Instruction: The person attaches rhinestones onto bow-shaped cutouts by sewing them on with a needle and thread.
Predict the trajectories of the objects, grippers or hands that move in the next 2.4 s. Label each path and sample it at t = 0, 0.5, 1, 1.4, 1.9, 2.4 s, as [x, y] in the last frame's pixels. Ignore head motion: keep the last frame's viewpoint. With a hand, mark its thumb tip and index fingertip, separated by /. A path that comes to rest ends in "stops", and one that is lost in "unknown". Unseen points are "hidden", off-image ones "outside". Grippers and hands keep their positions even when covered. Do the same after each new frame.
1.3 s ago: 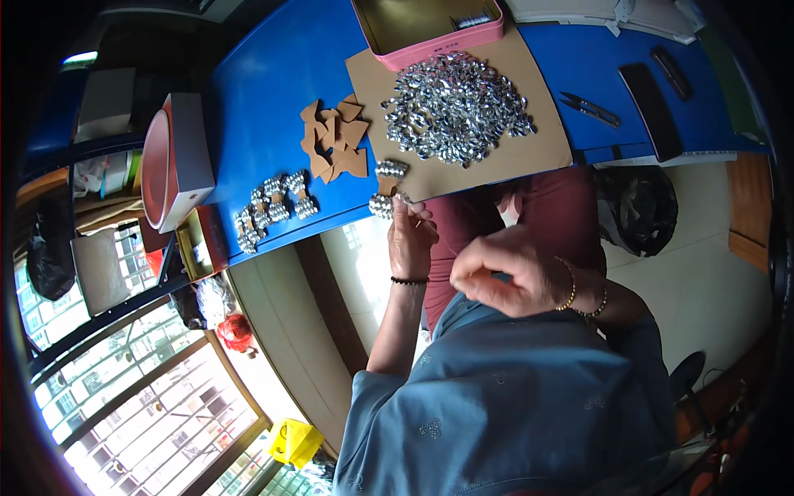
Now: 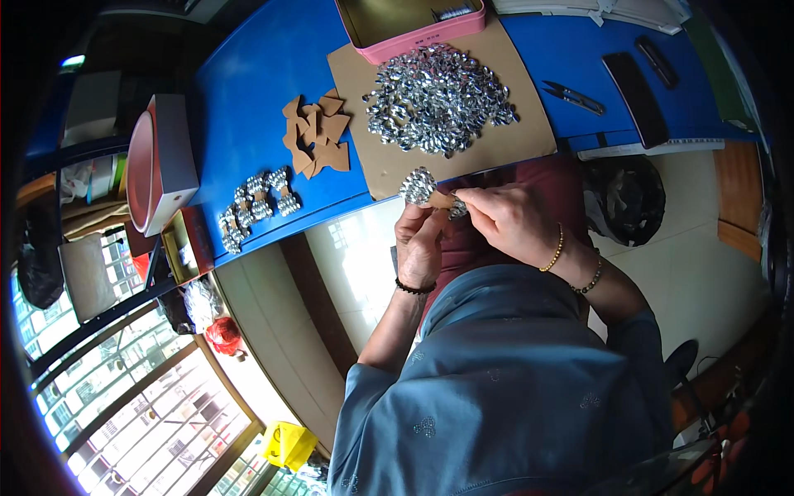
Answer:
rhinestone-covered bow cutout: [438, 197] [440, 200] [449, 224] [455, 222] [425, 201] [462, 203]
needle with white thread: [453, 192] [455, 198] [464, 190] [473, 183] [604, 176] hidden
left hand: [437, 213]/[440, 198] [439, 215]/[443, 201] [454, 214]/[455, 202] [466, 216]/[461, 199] [440, 205]/[440, 200] [451, 195]/[463, 201]
right hand: [471, 203]/[468, 198] [471, 208]/[478, 211] [469, 203]/[462, 192] [480, 186]/[484, 180] [633, 148]/[625, 143] [601, 183]/[595, 187]

